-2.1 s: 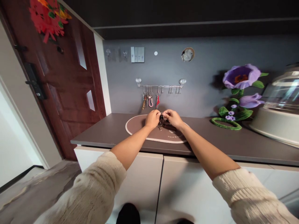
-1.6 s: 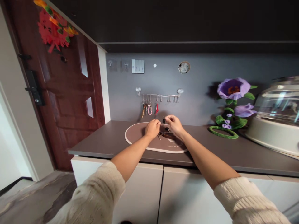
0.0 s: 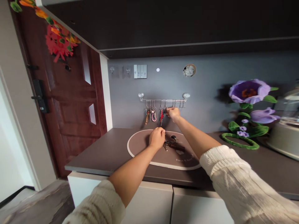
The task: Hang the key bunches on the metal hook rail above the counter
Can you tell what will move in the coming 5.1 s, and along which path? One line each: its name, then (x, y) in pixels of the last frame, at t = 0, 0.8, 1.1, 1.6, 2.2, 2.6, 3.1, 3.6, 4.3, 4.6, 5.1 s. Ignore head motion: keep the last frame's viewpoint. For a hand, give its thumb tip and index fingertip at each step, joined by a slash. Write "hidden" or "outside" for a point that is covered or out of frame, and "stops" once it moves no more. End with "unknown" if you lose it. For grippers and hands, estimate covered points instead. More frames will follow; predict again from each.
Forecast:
small black-headed key bunch: (173, 138) (173, 138) (173, 138) (174, 138) (173, 138) (173, 138) (171, 135) (168, 135) stops
right hand: (167, 109)/(166, 110) (172, 131)/(172, 132) (176, 137)/(176, 138) (172, 139)/(174, 140) (172, 139)/(173, 137) (174, 140)/(174, 139) (173, 136)/(173, 136) (168, 135)/(170, 135) (167, 134)/(166, 132) stops

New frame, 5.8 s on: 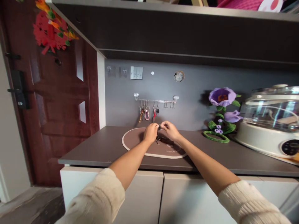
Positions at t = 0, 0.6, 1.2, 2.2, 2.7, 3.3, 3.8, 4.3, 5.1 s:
small black-headed key bunch: (159, 129) (162, 113) (164, 110) stops
silver and black key bunch: (158, 140) (158, 140) (158, 140) (158, 140) (158, 140) (156, 137) (156, 137) (158, 134) (157, 134)
left hand: (157, 126)/(159, 127) (157, 126)/(159, 129) (158, 126)/(159, 129) (152, 124)/(154, 126) (150, 127)/(151, 128) (150, 129)/(152, 130) (151, 130)/(153, 131) (155, 131)/(155, 131) (155, 128)/(155, 133)
right hand: (161, 125)/(161, 126) (164, 111)/(163, 111) (167, 107)/(165, 108) (166, 119)/(164, 119) (164, 130)/(162, 130) (157, 135)/(156, 136) (159, 133)/(158, 134) (161, 129)/(160, 131) (159, 129)/(159, 130)

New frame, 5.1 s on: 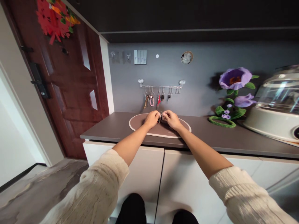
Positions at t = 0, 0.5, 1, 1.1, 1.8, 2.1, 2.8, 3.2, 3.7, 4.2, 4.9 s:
silver and black key bunch: (161, 118) (162, 117) (166, 115) (169, 114) (175, 102) (175, 97) (172, 98) stops
key bunch with brown leather fob: (168, 123) (168, 123) (168, 123) (168, 123) (168, 123) (168, 123) (168, 123) (168, 123) (168, 123) (158, 120) (162, 119)
left hand: (159, 113)/(159, 118) (161, 113)/(160, 117) (161, 114)/(160, 118) (161, 114)/(160, 118) (161, 114)/(160, 118) (161, 114)/(160, 118) (160, 112)/(159, 116) (159, 112)/(158, 116) (154, 109)/(154, 114) (153, 110)/(153, 114) (155, 111)/(155, 114)
right hand: (163, 113)/(163, 115) (163, 114)/(163, 116) (168, 111)/(168, 113) (170, 110)/(170, 112) (178, 98)/(177, 100) (177, 94)/(176, 96) (175, 95)/(174, 97) (175, 97)/(173, 98) (168, 106)/(166, 106) (160, 122)/(160, 123) (164, 116)/(164, 116)

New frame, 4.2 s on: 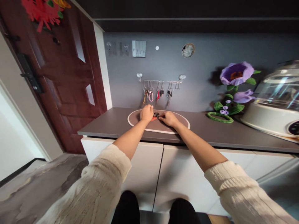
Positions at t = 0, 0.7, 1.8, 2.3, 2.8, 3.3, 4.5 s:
key bunch with brown leather fob: (158, 116) (161, 115) (163, 110) (162, 109) (161, 110) (161, 111) (160, 113)
left hand: (152, 106)/(152, 109) (155, 107)/(154, 110) (162, 112)/(160, 110) (161, 112)/(160, 109) (160, 109)/(160, 109) (159, 108)/(160, 110) (157, 106)/(158, 108)
right hand: (159, 118)/(159, 119) (164, 112)/(164, 112) (166, 105)/(165, 107) (165, 106)/(164, 107) (165, 106)/(164, 107) (166, 106)/(164, 108) (161, 108)/(159, 110)

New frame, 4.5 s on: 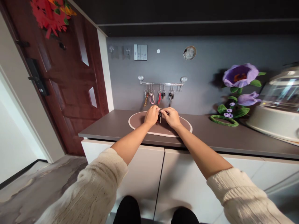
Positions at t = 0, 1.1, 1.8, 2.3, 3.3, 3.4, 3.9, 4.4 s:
key bunch with brown leather fob: (160, 116) (171, 108) (180, 101) (179, 99) (177, 101) stops
left hand: (158, 108)/(159, 110) (162, 111)/(161, 115) (162, 111)/(161, 117) (162, 111)/(160, 116) (159, 109)/(158, 114) (157, 108)/(157, 112) (151, 114)/(153, 115) (154, 118)/(156, 118)
right hand: (161, 110)/(160, 112) (174, 100)/(172, 103) (181, 91)/(181, 94) (180, 90)/(180, 92) (178, 99)/(177, 98) (176, 102)/(175, 100) (163, 117)/(161, 117) (163, 119)/(161, 120)

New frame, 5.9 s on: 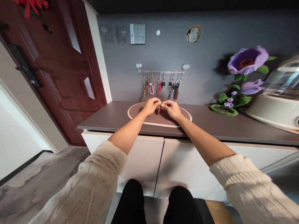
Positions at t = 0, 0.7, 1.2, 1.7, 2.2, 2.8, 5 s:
small key with red-orange tag: (160, 108) (170, 102) (180, 93) (186, 84) (183, 83) (183, 86) (181, 84)
left hand: (160, 103)/(161, 104) (160, 106)/(158, 110) (161, 108)/(159, 112) stops
right hand: (162, 105)/(161, 105) (171, 99)/(171, 100) (182, 89)/(180, 92) (188, 82)/(187, 82) (185, 81)/(184, 81) (184, 86)/(183, 85) (171, 86)/(183, 82)

